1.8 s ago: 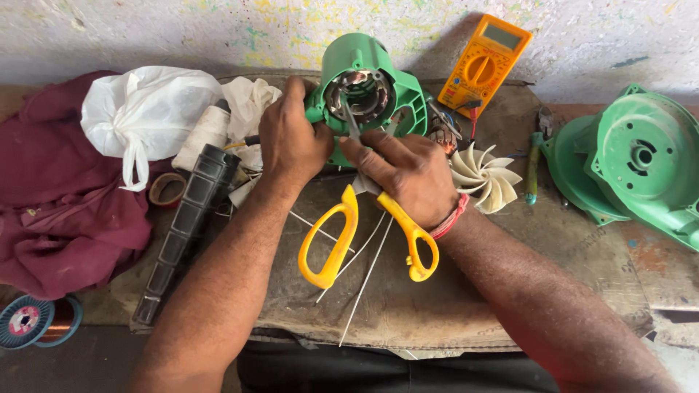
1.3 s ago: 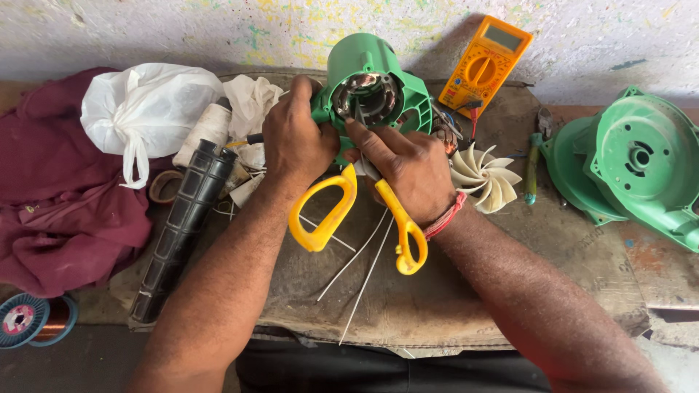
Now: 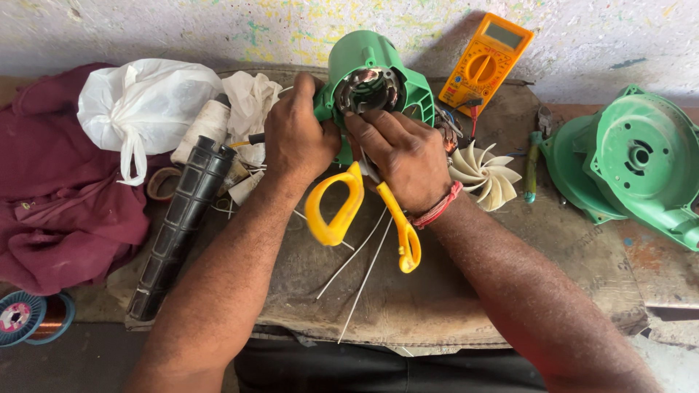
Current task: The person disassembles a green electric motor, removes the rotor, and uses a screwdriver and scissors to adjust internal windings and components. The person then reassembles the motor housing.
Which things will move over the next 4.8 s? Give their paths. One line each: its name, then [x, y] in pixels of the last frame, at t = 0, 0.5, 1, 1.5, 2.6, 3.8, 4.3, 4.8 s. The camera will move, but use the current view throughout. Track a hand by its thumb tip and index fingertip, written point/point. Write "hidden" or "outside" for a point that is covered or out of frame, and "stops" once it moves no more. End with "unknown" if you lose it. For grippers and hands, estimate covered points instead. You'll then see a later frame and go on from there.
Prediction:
yellow-handled scissors: [368, 177] [362, 176] [361, 176] [377, 183] [379, 184] [512, 53] [470, 101] [468, 154]
metal stator with copper windings: [368, 93] [366, 90] [369, 87] [371, 87] [373, 89] [348, 82] [353, 83] [371, 98]
left hand: [329, 114]/[317, 94] [332, 114]/[319, 95] [332, 118]/[322, 95] [336, 123]/[325, 95] [335, 123]/[326, 98] [314, 107]/[306, 91] [316, 109]/[309, 91] [328, 122]/[321, 85]
right hand: [358, 149]/[348, 111] [354, 152]/[347, 112] [357, 151]/[347, 113] [366, 160]/[357, 125] [370, 161]/[362, 126] [499, 81]/[524, 70] [464, 127]/[489, 94] [464, 113]/[493, 89]

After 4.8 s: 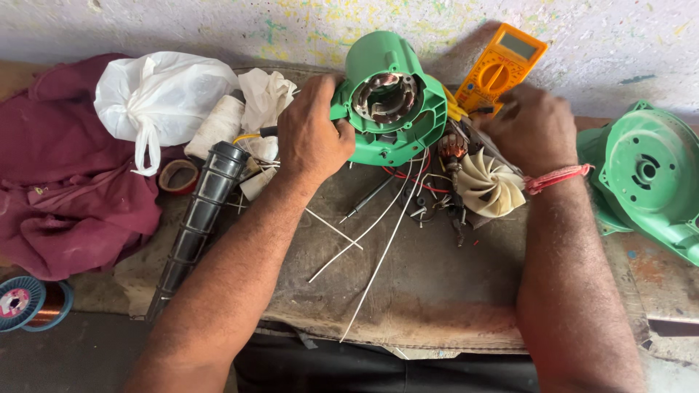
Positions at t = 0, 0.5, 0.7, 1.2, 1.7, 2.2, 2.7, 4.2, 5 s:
green motor housing with handle: [388, 103] [389, 99] [386, 90] [385, 89] [379, 92] [376, 94] [373, 94] [385, 98] [379, 100]
metal stator with copper windings: [386, 98] [383, 93] [383, 81] [382, 79] [377, 83] [375, 90] [372, 92] [353, 125] [330, 116]
left hand: [340, 120]/[337, 82] [337, 109]/[340, 56] [377, 117]/[379, 77] [409, 129]/[389, 81] [411, 114]/[395, 94] [410, 123]/[389, 91] [409, 124]/[389, 104] [359, 98]/[342, 62] [319, 111]/[313, 93]
right hand: [476, 118]/[505, 96] [401, 129]/[429, 64] [400, 123]/[426, 70] [404, 125]/[424, 72] [404, 131]/[423, 74] [397, 121]/[422, 79] [399, 113]/[424, 84] [398, 114]/[430, 85] [392, 126]/[424, 71]

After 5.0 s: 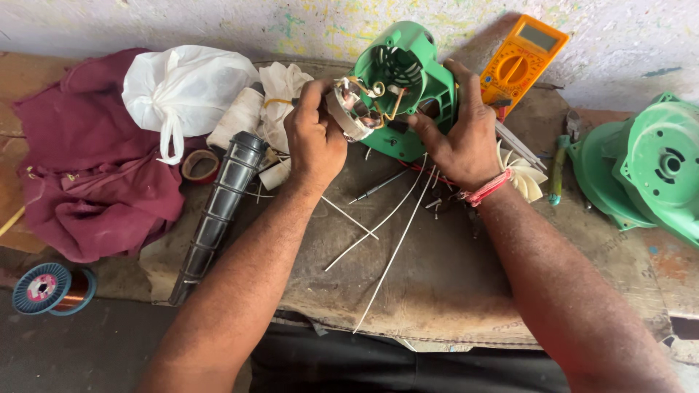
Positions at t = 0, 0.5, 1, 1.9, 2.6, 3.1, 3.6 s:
metal stator with copper windings: [353, 108] [342, 109] [344, 120] [360, 114] [353, 109] [355, 106] [351, 103]
left hand: [342, 103]/[337, 86] [340, 99]/[339, 92] [317, 93]/[333, 95] [337, 94]/[350, 100] [374, 129]/[351, 94] [373, 125]/[346, 91] [363, 125]/[332, 79]
right hand: [414, 118]/[448, 63] [409, 118]/[443, 69] [415, 115]/[441, 73] [434, 100]/[468, 58] [388, 108]/[377, 92] [381, 151]/[379, 128] [394, 143]/[392, 128]

